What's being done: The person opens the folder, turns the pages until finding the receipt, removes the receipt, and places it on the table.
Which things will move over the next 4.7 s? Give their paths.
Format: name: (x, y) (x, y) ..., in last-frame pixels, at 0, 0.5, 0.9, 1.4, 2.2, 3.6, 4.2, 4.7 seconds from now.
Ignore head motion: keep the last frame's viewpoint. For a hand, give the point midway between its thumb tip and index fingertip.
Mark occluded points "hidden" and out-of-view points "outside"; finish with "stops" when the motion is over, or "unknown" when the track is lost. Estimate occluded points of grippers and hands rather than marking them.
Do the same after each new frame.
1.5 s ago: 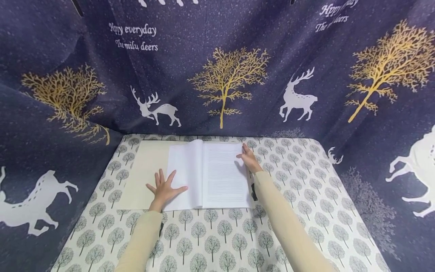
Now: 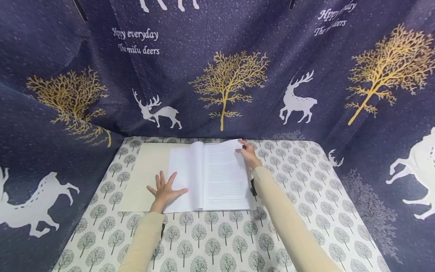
white printed page: (225, 175) (225, 175) (225, 175) (225, 175) (224, 173) (225, 171) (222, 170) (217, 167)
right hand: (237, 145) (237, 149) (238, 153) (236, 158) (234, 163) (230, 173) (227, 174) (217, 177)

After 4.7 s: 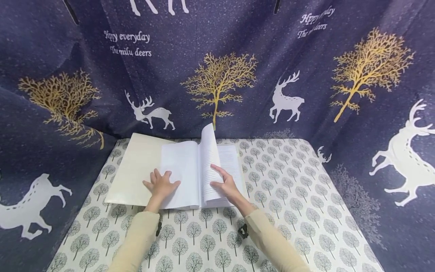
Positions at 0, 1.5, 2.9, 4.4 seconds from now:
white printed page: (210, 165) (186, 168) (185, 176) (179, 178)
left hand: (172, 177) (178, 155) (172, 170) (174, 177)
right hand: (210, 175) (189, 192) (197, 188) (234, 156)

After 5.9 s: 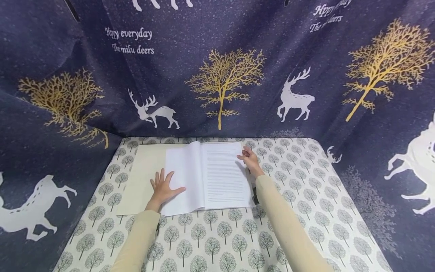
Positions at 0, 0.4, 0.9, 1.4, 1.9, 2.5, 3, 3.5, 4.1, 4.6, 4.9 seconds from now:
white printed page: (225, 175) (225, 174) (225, 173) (225, 173) (225, 173) (224, 173) (224, 172) (223, 173) (221, 170) stops
right hand: (240, 151) (239, 151) (238, 149) (238, 146) (236, 149) (233, 157) (231, 163) (229, 166) (223, 172) (219, 175) (219, 179)

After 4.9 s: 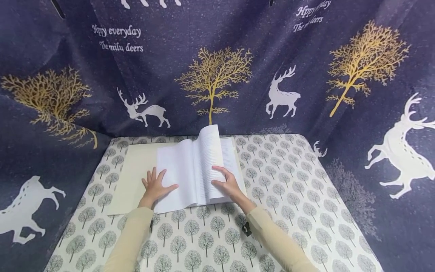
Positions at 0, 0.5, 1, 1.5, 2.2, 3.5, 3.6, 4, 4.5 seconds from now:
white printed page: (211, 164) (209, 162) (204, 161) (194, 160) (190, 164) (185, 164) (185, 164) (183, 165) (183, 172)
left hand: (169, 178) (167, 177) (166, 170) (180, 154) (192, 140) (179, 152) (179, 152) (175, 156) (174, 160)
right hand: (211, 175) (209, 175) (203, 176) (196, 181) (189, 187) (188, 192) (188, 191) (190, 190) (194, 187)

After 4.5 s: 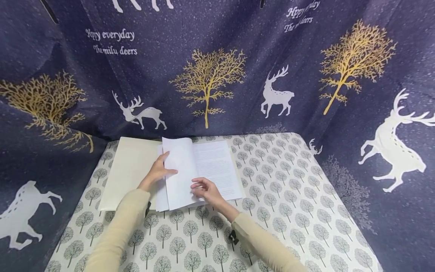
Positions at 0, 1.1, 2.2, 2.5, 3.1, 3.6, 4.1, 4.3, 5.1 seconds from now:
white printed page: (216, 170) (216, 170) (216, 170) (216, 170) (216, 170) (216, 170) (211, 161) stops
left hand: (170, 161) (165, 169) (167, 172) unknown
right hand: (191, 187) (210, 175) (226, 158) (227, 152) (225, 148) (225, 147) (225, 147) (225, 147) (222, 143)

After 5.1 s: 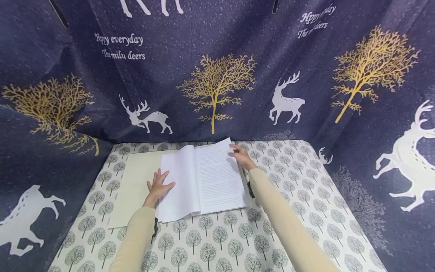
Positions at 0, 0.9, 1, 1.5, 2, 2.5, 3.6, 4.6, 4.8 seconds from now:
right hand: (228, 149) (227, 151) (227, 151) (228, 155) (228, 160) (228, 163) (226, 167) (220, 173) (219, 175)

